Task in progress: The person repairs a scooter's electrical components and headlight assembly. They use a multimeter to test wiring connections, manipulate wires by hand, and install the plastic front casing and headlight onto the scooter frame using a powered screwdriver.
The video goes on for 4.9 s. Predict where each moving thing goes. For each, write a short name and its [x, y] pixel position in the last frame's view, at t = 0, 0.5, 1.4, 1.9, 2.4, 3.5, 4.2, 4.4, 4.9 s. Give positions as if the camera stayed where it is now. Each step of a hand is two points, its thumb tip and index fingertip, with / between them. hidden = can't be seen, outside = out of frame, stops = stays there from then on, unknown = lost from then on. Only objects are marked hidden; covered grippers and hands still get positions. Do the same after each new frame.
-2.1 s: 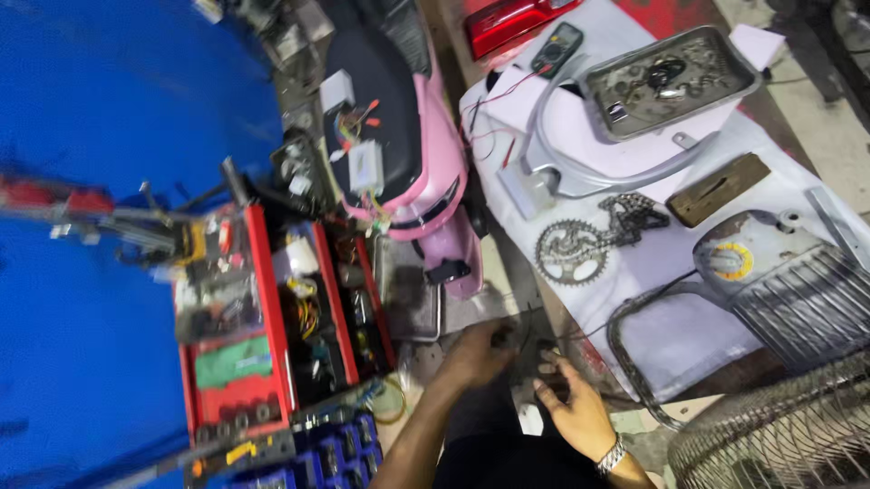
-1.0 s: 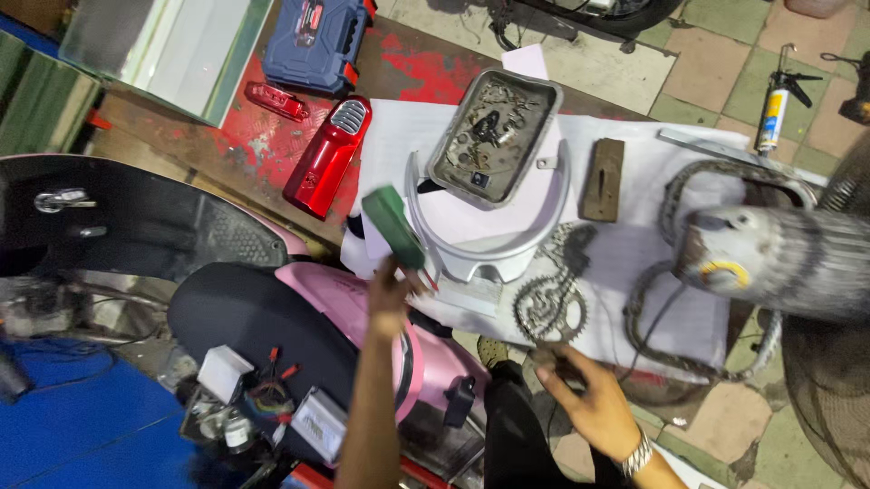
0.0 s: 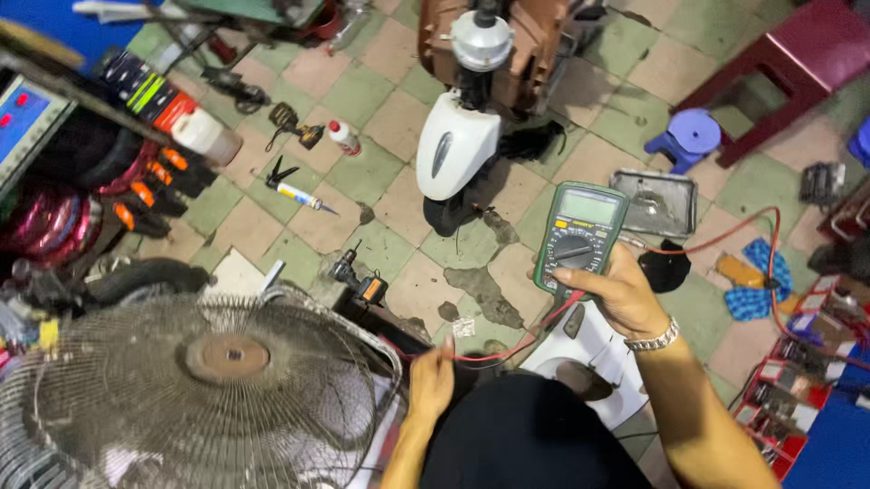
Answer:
green digital multimeter: [579, 240] [611, 96] [626, 71] [536, 32] [469, 4] outside stops
left hand: [451, 341]/[447, 364] [574, 189]/[573, 162] [500, 137]/[489, 124] unknown
right hand: [565, 271]/[567, 233] [562, 224]/[574, 171] [588, 179]/[572, 134] [524, 175]/[531, 123] [481, 105]/[495, 93] [389, 64]/[376, 66] [419, 44]/[437, 28] [423, 55]/[454, 29] [419, 85]/[430, 69]

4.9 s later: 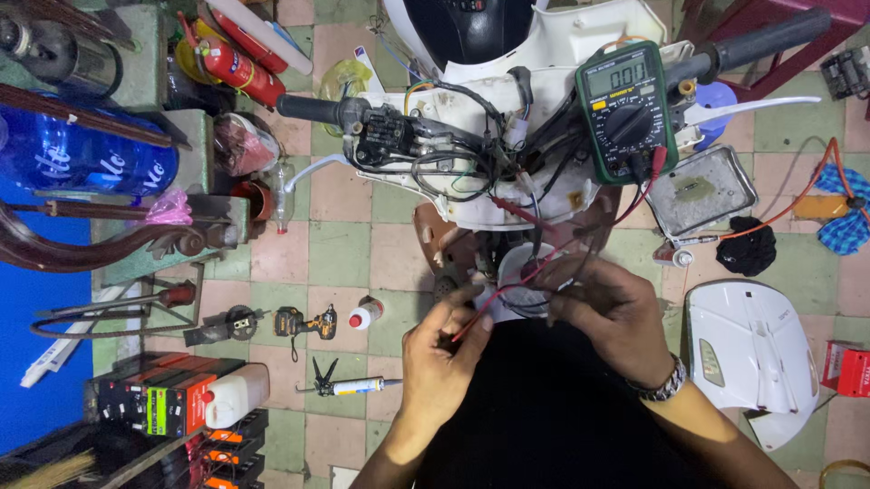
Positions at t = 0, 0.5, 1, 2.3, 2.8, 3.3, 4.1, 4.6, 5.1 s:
red test probe with lead: [514, 209] [458, 222] [480, 232] [499, 314] [477, 283] [485, 257] [524, 222] [533, 183] [531, 184]
black test probe with lead: hidden hidden hidden [566, 292] [593, 264] [589, 275] [588, 226] [584, 179] [582, 172]
left hand: [488, 320]/[483, 296] [513, 323]/[507, 308] [508, 333]/[498, 320] [469, 340]/[465, 326] [470, 323]/[473, 285] [485, 287]/[477, 271] [499, 190]/[507, 161] [491, 170]/[489, 151] [493, 184]/[485, 167]
right hand: [554, 302]/[551, 280] [533, 299]/[518, 271] [521, 282]/[507, 247] [537, 293]/[518, 269] [610, 301]/[578, 305] [578, 344]/[557, 358] [537, 243]/[538, 219] [542, 202]/[548, 199] [538, 200]/[543, 196]

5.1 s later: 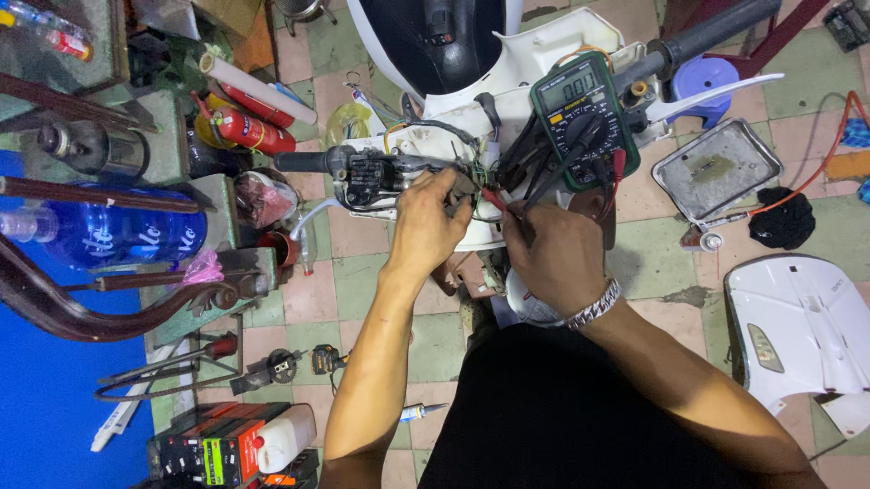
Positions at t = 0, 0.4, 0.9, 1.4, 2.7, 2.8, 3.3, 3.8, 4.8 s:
red test probe with lead: [498, 202] [491, 204] [490, 203] [492, 209] hidden hidden hidden [504, 241] [506, 247]
black test probe with lead: [544, 187] [538, 190] [537, 192] [536, 194] [566, 253] [573, 239] [591, 239] [562, 241] [548, 247]
left hand: [467, 203]/[458, 188] [469, 210]/[462, 196] [469, 208]/[463, 198] [471, 212]/[468, 198] [499, 213]/[513, 189] [500, 213]/[512, 191] [502, 194]/[495, 182] [503, 196]/[504, 191] [505, 203]/[504, 199]
right hand: [504, 218]/[511, 212] [498, 223]/[508, 225] [497, 222]/[505, 222] [491, 227]/[506, 220] [576, 295]/[571, 261] [578, 285]/[574, 266] [583, 277]/[583, 247] [566, 269]/[569, 247] [561, 269]/[567, 261]

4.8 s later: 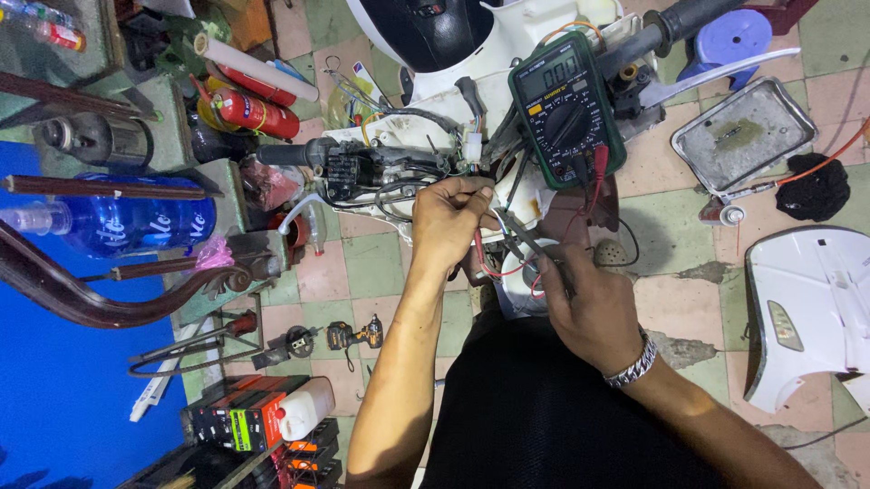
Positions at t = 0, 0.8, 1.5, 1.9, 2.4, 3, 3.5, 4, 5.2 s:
red test probe with lead: [478, 244] [471, 255] [444, 231] stops
black test probe with lead: [530, 240] [519, 234] [596, 229] [583, 281] [537, 230] [427, 177] [432, 181] [442, 192] [455, 202]
small wired electrical connector: hidden hidden hidden [334, 88] [389, 144] [373, 160] [369, 151] [390, 173] [401, 192]
left hand: [489, 191]/[490, 186] [495, 191]/[497, 187] [437, 181]/[435, 168] [324, 46]/[333, 63] [387, 155]/[388, 137] [356, 152]/[368, 153] [368, 172]/[375, 151] [382, 186]/[384, 165] [393, 202]/[397, 182]
right hand: [543, 263]/[550, 254] [537, 263]/[547, 255] [626, 288]/[596, 258] [590, 281]/[597, 260] [526, 234]/[550, 212] [421, 183]/[422, 169] [427, 188]/[439, 170] [412, 168]/[405, 150] [433, 196]/[442, 192]

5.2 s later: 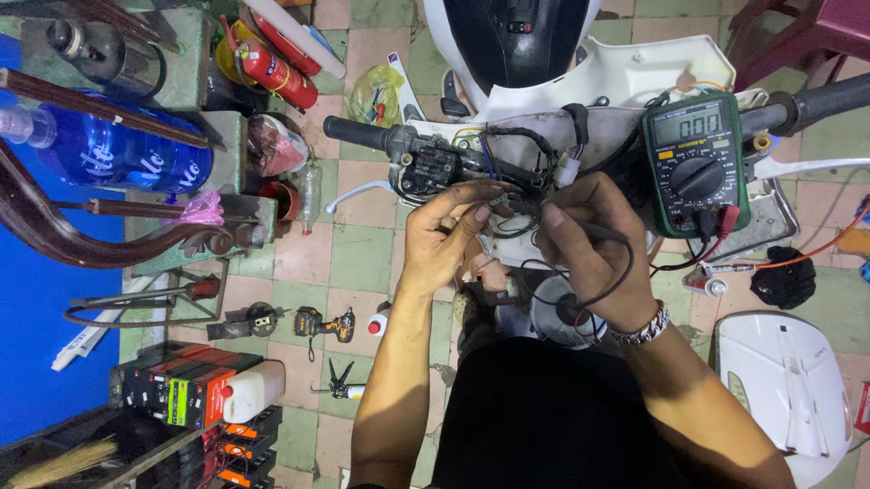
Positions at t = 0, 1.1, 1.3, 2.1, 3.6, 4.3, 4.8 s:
black test probe with lead: [571, 221] [555, 233] [558, 233] [616, 189] [576, 203] [580, 211] [590, 198]
small wired electrical connector: [498, 202] [495, 204] [494, 205] [470, 174] [519, 180] [472, 179] [507, 211]
left hand: [487, 211]/[496, 192] [484, 216]/[490, 202] [483, 216]/[490, 202] [455, 179]/[468, 182] [517, 190]/[509, 176] [484, 179]/[480, 174] [503, 219]/[502, 202]
right hand: [551, 212]/[557, 209] [528, 222]/[538, 218] [528, 222]/[538, 219] [571, 210]/[580, 153] [537, 202]/[535, 199] [534, 210]/[540, 207] [557, 185]/[551, 183]

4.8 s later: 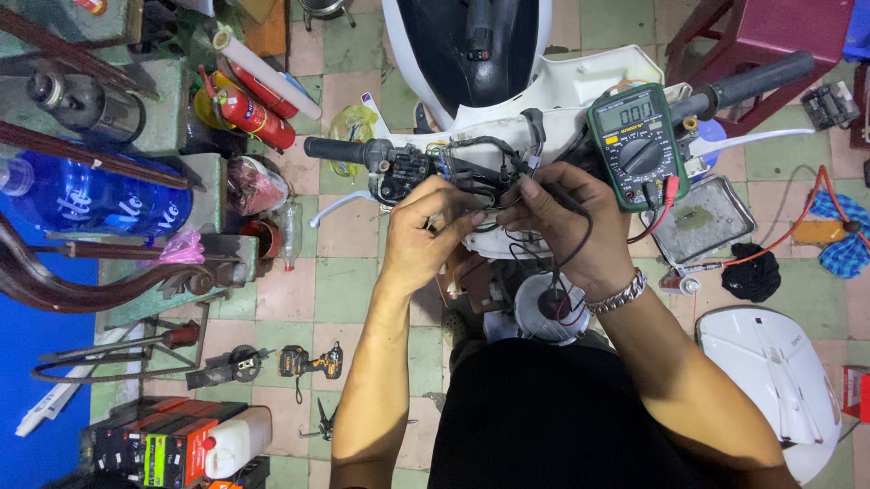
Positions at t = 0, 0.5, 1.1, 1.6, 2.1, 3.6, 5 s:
black test probe with lead: [559, 196] [568, 161] [580, 154] [556, 173] [547, 172] [535, 138] [527, 160]
small wired electrical connector: [484, 212] [498, 180] [512, 173] [495, 174] [494, 182] [468, 166] [472, 174]
left hand: [481, 220]/[479, 204] [495, 183]/[487, 174] [497, 179]/[498, 172] [488, 181]/[492, 183] [490, 191]/[489, 184] [457, 173]/[466, 164] [466, 185]/[468, 171]
right hand: [528, 185]/[523, 184] [516, 184]/[536, 170] [525, 179]/[553, 157] [516, 177]/[526, 157] [507, 184]/[522, 163] [492, 142]/[504, 128] [484, 170]/[497, 152]

